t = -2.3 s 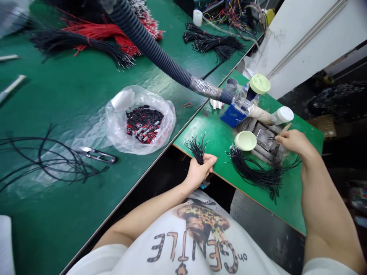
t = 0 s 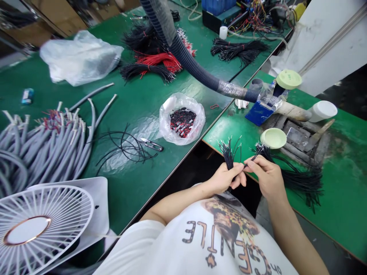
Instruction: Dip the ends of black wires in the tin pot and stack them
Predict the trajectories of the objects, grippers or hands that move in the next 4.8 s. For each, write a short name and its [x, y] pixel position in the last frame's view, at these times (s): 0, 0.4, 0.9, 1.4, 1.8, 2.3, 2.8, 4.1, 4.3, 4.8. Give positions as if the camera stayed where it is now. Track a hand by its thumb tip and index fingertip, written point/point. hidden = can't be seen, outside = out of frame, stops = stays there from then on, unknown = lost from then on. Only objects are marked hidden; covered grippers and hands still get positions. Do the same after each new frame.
small bunch of black wires: [250, 160] [246, 159] [272, 163] [257, 164] [246, 163] [246, 165] [247, 164] [252, 169] stops
left hand: [244, 164]/[244, 183] [245, 166]/[245, 186] [239, 159]/[247, 168] [246, 163]/[251, 161] [247, 162]/[243, 172] [246, 161]/[244, 170] [249, 161]/[244, 174] [253, 170]/[252, 166] [251, 168]/[251, 168] [251, 167]/[250, 171]
right hand: [247, 162]/[246, 168] [245, 164]/[242, 168] [276, 160]/[270, 169] [261, 164]/[257, 168] [247, 170]/[244, 176] [249, 169]/[246, 176] [251, 167]/[246, 176] [256, 171]/[252, 177] [253, 172]/[250, 179] [251, 172]/[248, 179]

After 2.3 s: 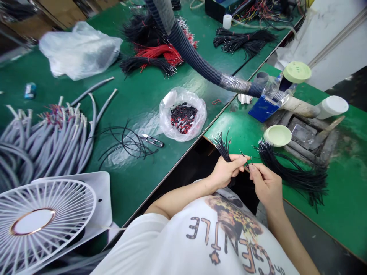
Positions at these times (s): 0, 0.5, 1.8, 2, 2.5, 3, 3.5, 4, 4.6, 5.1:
large bunch of black wires: [224, 151] [225, 152] [230, 156] stops
small bunch of black wires: [248, 163] [249, 162] [254, 167] [253, 166] [252, 167] [252, 167] [251, 166] [251, 166] [252, 169] [250, 166]
left hand: [248, 159]/[245, 168] [252, 159]/[245, 172] [255, 168]/[254, 164] [253, 166]/[253, 166] [252, 166]/[251, 169] [251, 165]/[252, 166] [253, 167]/[251, 168] [252, 167]/[252, 168] [256, 171]/[254, 173] [253, 166]/[251, 169]
right hand: [250, 167]/[247, 174] [253, 165]/[247, 174] [258, 169]/[253, 175] [255, 170]/[252, 177] [253, 170]/[249, 177] [254, 170]/[251, 178] [252, 170]/[250, 180] [252, 171]/[248, 177] [252, 173]/[255, 187] [252, 171]/[248, 177]

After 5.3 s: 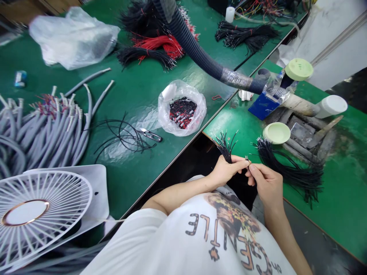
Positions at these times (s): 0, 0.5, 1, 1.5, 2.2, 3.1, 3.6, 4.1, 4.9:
large bunch of black wires: [227, 152] [226, 152] [227, 153] [226, 151] [226, 150] [227, 142] stops
small bunch of black wires: [248, 163] [249, 163] [249, 162] [250, 162] [252, 160] [280, 135] [277, 135] [313, 136] [316, 135]
left hand: [252, 162]/[249, 165] [250, 161]/[250, 165] [251, 162]/[250, 164] [251, 160]/[249, 162] [249, 158]/[249, 157] [247, 147]/[246, 150] stops
right hand: [250, 167]/[246, 174] [251, 167]/[247, 173] [252, 166]/[249, 171] [253, 166]/[249, 169] [255, 164]/[252, 166] [281, 134]/[282, 138] [280, 134]/[282, 139] [313, 136]/[316, 141] [320, 134]/[322, 140]

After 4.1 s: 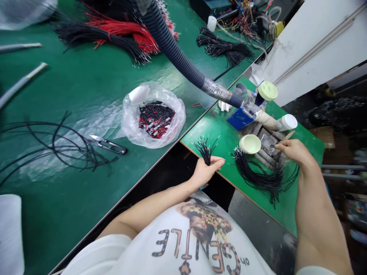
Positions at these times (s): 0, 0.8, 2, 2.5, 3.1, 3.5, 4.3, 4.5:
large bunch of black wires: [206, 154] [207, 155] [215, 171] [209, 168] [207, 167] [195, 161] [201, 164] [200, 163]
small bunch of black wires: hidden hidden [226, 170] [225, 168] [229, 169] [247, 173] [223, 171] [224, 171]
left hand: [225, 160]/[224, 161] [225, 161]/[224, 161] [233, 191]/[227, 194] [225, 176]/[220, 191] [221, 171]/[223, 190] [211, 159]/[218, 166] [225, 172]/[218, 182] [225, 171]/[215, 183]
right hand: [277, 146]/[278, 151] [281, 145]/[282, 149] [222, 175]/[221, 180] [223, 173]/[221, 174] [223, 172]/[222, 173] [242, 177]/[240, 179] [226, 176]/[223, 186] [226, 176]/[223, 186]

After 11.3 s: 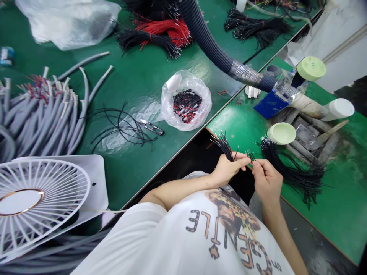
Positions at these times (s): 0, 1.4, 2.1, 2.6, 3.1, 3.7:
large bunch of black wires: [227, 150] [229, 147] [205, 206] [203, 201] [209, 148] [205, 137]
small bunch of black wires: [252, 159] [255, 158] [288, 134] [284, 136] [319, 136] [315, 135]
left hand: [252, 159]/[248, 161] [255, 157]/[248, 161] [215, 241]/[249, 200] [206, 222]/[242, 197] [224, 181]/[242, 176] [223, 148]/[228, 153]
right hand: [255, 164]/[251, 168] [257, 163]/[253, 167] [291, 137]/[291, 140] [285, 137]/[286, 141] [319, 138]/[323, 143] [314, 138]/[318, 141]

